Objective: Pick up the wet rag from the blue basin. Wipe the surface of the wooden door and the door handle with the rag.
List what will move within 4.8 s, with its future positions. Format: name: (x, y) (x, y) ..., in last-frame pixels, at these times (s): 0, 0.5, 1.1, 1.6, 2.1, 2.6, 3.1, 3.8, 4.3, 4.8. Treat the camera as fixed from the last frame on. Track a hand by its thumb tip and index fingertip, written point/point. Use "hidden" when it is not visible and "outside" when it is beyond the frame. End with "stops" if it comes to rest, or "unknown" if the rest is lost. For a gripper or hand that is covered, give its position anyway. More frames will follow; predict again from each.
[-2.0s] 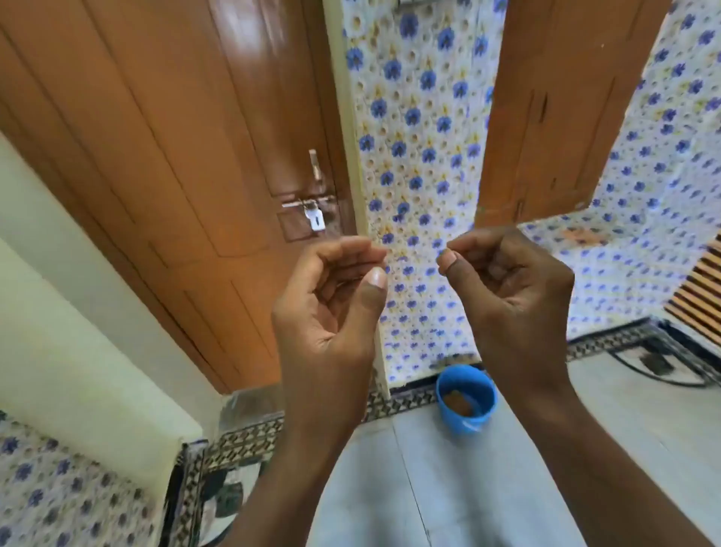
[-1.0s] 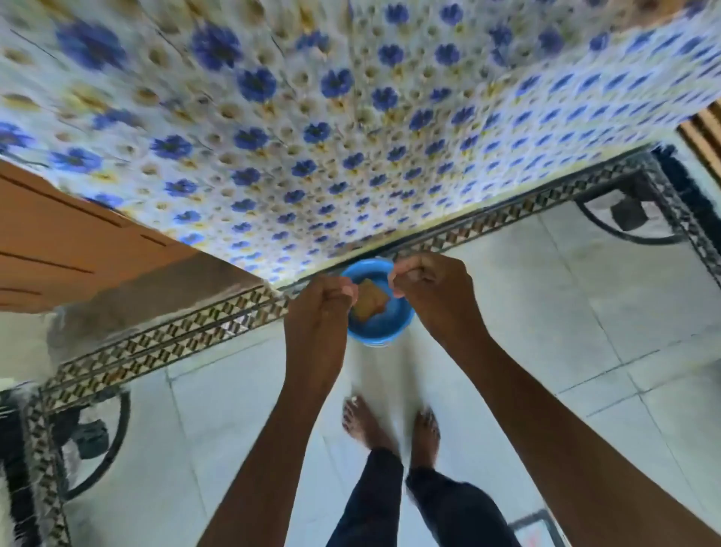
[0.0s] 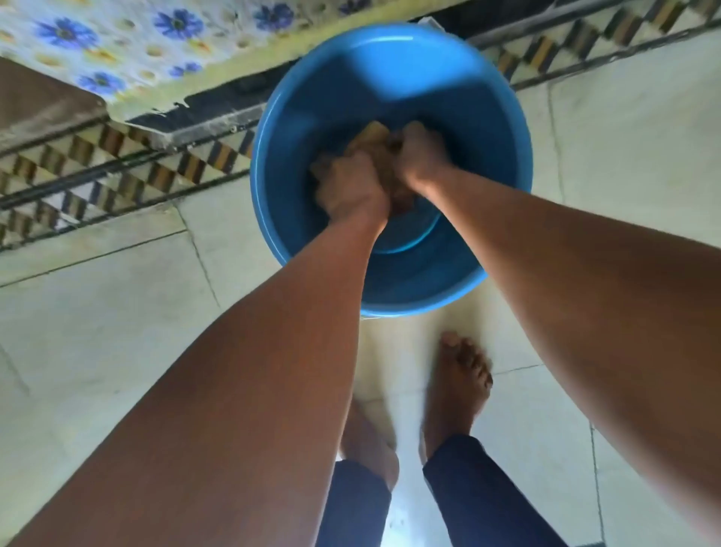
orange and yellow rag: (380, 158) (400, 165) hidden hidden hidden hidden hidden hidden hidden hidden
left hand: (351, 166)/(347, 166) (383, 215)/(402, 199) unknown
right hand: (394, 145)/(393, 156) (390, 98)/(385, 158) unknown

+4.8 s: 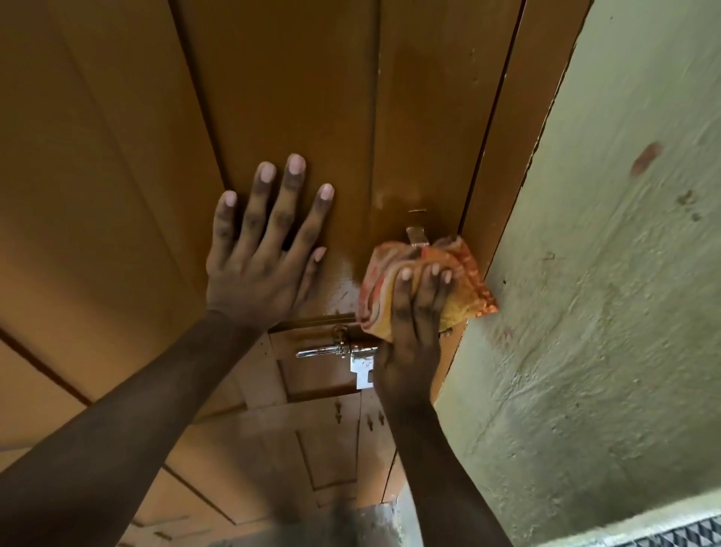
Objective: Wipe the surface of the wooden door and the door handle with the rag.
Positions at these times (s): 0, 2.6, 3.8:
orange and yellow rag: (419, 284) (414, 320) (416, 258)
right hand: (393, 304)/(411, 270) (438, 309)/(427, 307) (382, 297)/(395, 247)

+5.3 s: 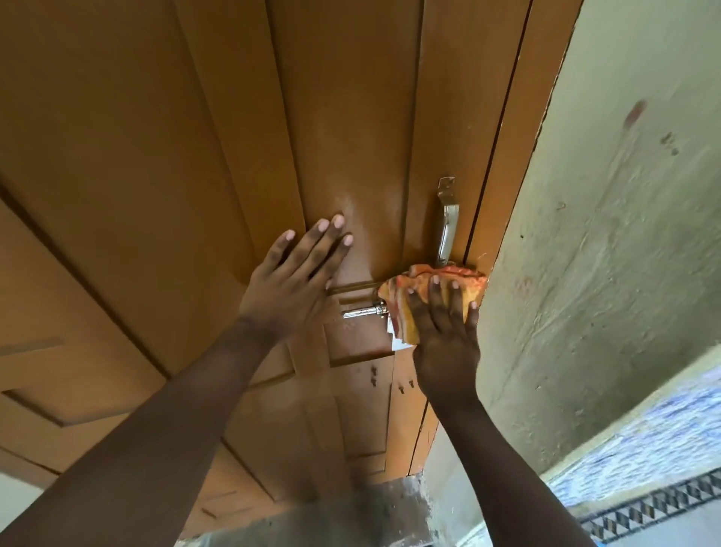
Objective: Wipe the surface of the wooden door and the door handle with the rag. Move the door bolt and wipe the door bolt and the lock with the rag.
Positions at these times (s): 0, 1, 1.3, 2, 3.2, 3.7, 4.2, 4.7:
orange and yellow rag: (428, 295) (481, 300) (454, 279) (474, 294) (374, 318) (391, 332) (393, 346) (471, 314)
left hand: (330, 272)/(343, 230) (336, 284)/(345, 237) (336, 286)/(343, 240) (333, 290)/(342, 245) (321, 291)/(331, 250) stops
right hand: (416, 332)/(422, 285) (507, 297)/(494, 293) (477, 281)/(462, 263) (475, 306)/(477, 285) (358, 342)/(338, 316) (384, 349)/(363, 333) (391, 370)/(374, 346) (479, 323)/(477, 312)

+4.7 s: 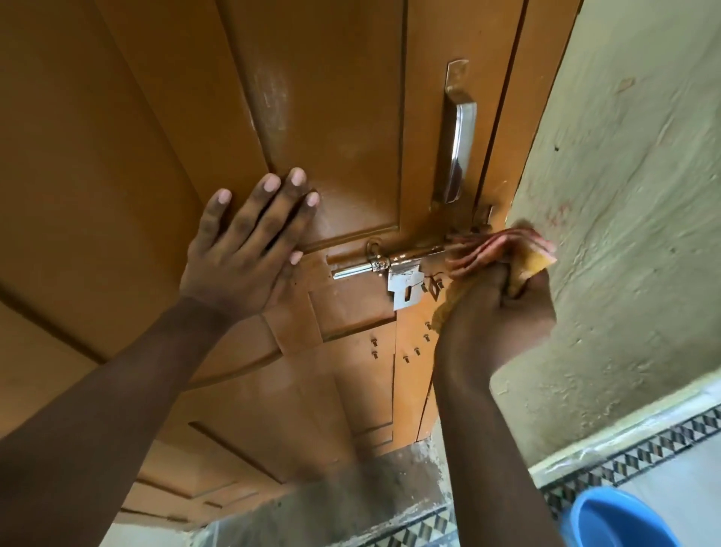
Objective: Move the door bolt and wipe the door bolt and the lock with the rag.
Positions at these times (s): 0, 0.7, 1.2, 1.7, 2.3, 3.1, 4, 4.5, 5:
orange and yellow rag: (496, 257) (424, 268) (431, 261) (431, 259) (429, 274) (436, 272) (473, 229) (470, 252) (425, 280)
metal sliding door bolt with hasp: (406, 258) (406, 258) (406, 258) (406, 258) (412, 250) (429, 252) (427, 256) (436, 263) (398, 265)
left hand: (295, 246)/(305, 190) (340, 260)/(309, 187) (366, 266)/(311, 191) (321, 248)/(309, 202) (334, 284)/(343, 265) (337, 278)/(342, 270) (332, 283)/(349, 276) (336, 285)/(347, 284) (327, 287)/(345, 280)
right hand: (509, 267)/(502, 255) (406, 309)/(404, 258) (416, 301)/(423, 253) (412, 294)/(423, 245) (432, 305)/(429, 256) (441, 288)/(450, 244) (468, 251)/(487, 216) (458, 269)/(463, 253) (406, 295)/(408, 277)

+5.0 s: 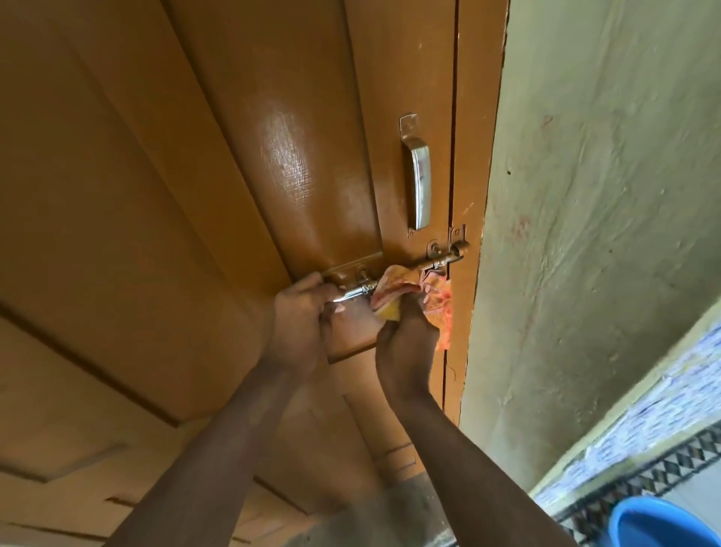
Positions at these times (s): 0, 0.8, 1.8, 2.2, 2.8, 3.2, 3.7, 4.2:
orange and yellow rag: (413, 297) (392, 316) (393, 319) (393, 318) (420, 311) (434, 261) (407, 282) (407, 315)
metal sliding door bolt with hasp: (370, 286) (398, 278) (391, 279) (391, 280) (397, 277) (379, 286) (356, 293) (393, 279)
left hand: (325, 312)/(339, 304) (344, 298)/(346, 301) (330, 304)/(338, 307) (334, 307)/(342, 307) (326, 318)/(330, 311) (328, 302)/(335, 291) (331, 302)/(337, 285) (326, 293)/(339, 274)
right hand: (397, 312)/(398, 296) (377, 355)/(378, 306) (371, 341)/(389, 302) (374, 338)/(385, 304) (437, 313)/(435, 289) (418, 306)/(414, 262) (388, 318)/(384, 276) (394, 341)/(393, 303)

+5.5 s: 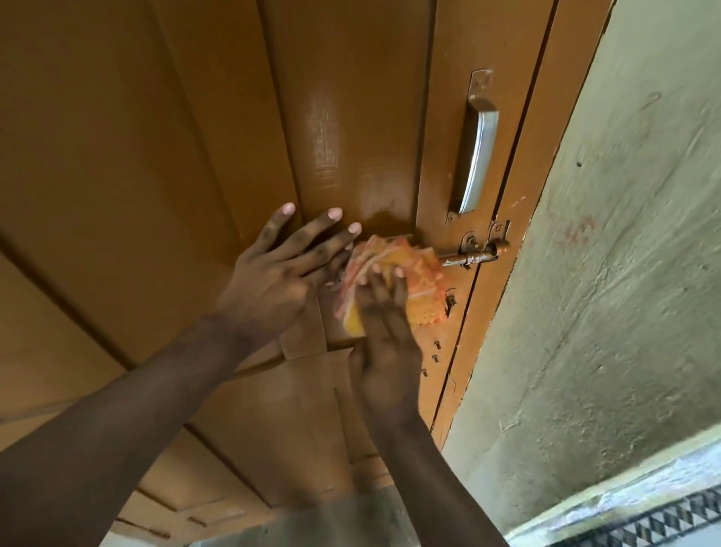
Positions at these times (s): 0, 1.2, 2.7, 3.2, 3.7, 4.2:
orange and yellow rag: (392, 282) (430, 308) (424, 261) (431, 320) (462, 298) (442, 350)
metal sliding door bolt with hasp: (453, 261) (430, 265) (376, 273) (422, 265) stops
left hand: (324, 266)/(350, 234) (329, 273)/(361, 253) (340, 274)/(361, 257) (313, 285)/(356, 260) (334, 271)/(362, 253) (323, 288)/(359, 258)
right hand: (374, 326)/(363, 276) (408, 336)/(412, 295) (416, 277)/(447, 240) (451, 329)/(473, 292) (468, 316)/(493, 280) (470, 357)/(463, 336)

